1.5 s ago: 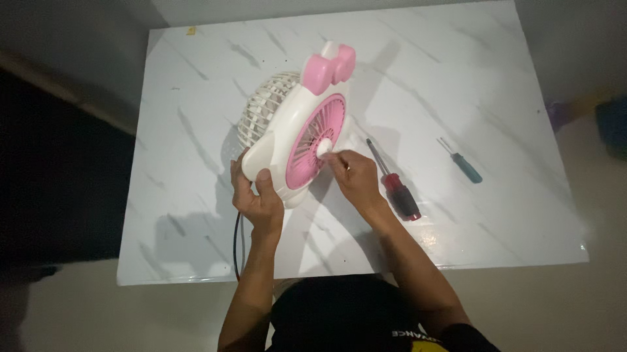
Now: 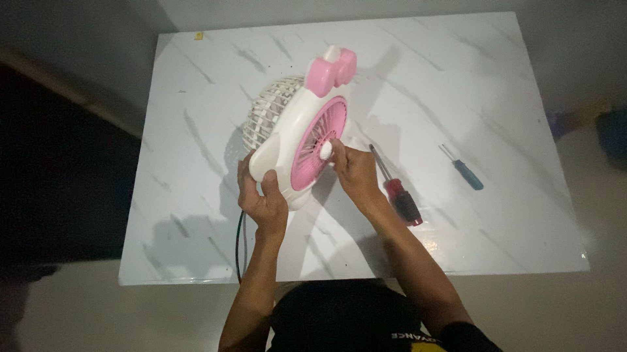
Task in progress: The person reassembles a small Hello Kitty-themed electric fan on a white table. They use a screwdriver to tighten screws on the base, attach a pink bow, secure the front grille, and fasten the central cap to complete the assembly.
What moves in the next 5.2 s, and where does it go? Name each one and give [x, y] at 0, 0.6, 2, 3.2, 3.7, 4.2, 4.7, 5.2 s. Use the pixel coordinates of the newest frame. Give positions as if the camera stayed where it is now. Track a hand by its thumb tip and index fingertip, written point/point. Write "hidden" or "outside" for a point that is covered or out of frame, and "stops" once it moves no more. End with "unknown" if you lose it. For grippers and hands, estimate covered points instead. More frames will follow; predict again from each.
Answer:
right hand: [335, 144]/[335, 161] [335, 159]/[338, 146] [326, 159]/[333, 138] stops

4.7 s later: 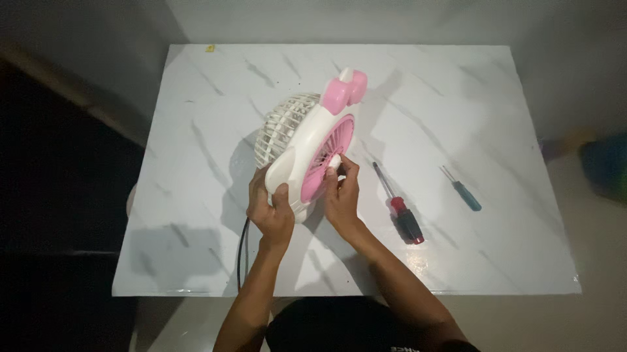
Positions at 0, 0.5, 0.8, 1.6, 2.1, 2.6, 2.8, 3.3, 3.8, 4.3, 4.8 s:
white and pink Hello Kitty fan: [309, 150] [308, 147] [307, 147] [322, 154] [328, 161] [330, 161] [330, 159] [328, 161] stops
small white fan center cap: [335, 162] [336, 160] [334, 161] [325, 194] stops
left hand: [285, 180]/[275, 166] [282, 181]/[273, 165] [281, 180]/[271, 165] [253, 142]/[264, 142] [290, 184]/[264, 153] [263, 185]/[264, 156] [267, 183]/[262, 155] [270, 178]/[260, 154] [272, 161]/[263, 146] [290, 161]/[281, 130] [302, 188]/[249, 136]
right hand: [331, 168]/[338, 155] [330, 167]/[337, 152] [335, 169]/[340, 155] [360, 178]/[384, 152] [370, 185]/[390, 154] [363, 216]/[397, 189] [346, 215]/[366, 193] [384, 195]/[397, 188] [388, 170]/[412, 145] [368, 187]/[394, 160] [359, 207]/[396, 157]

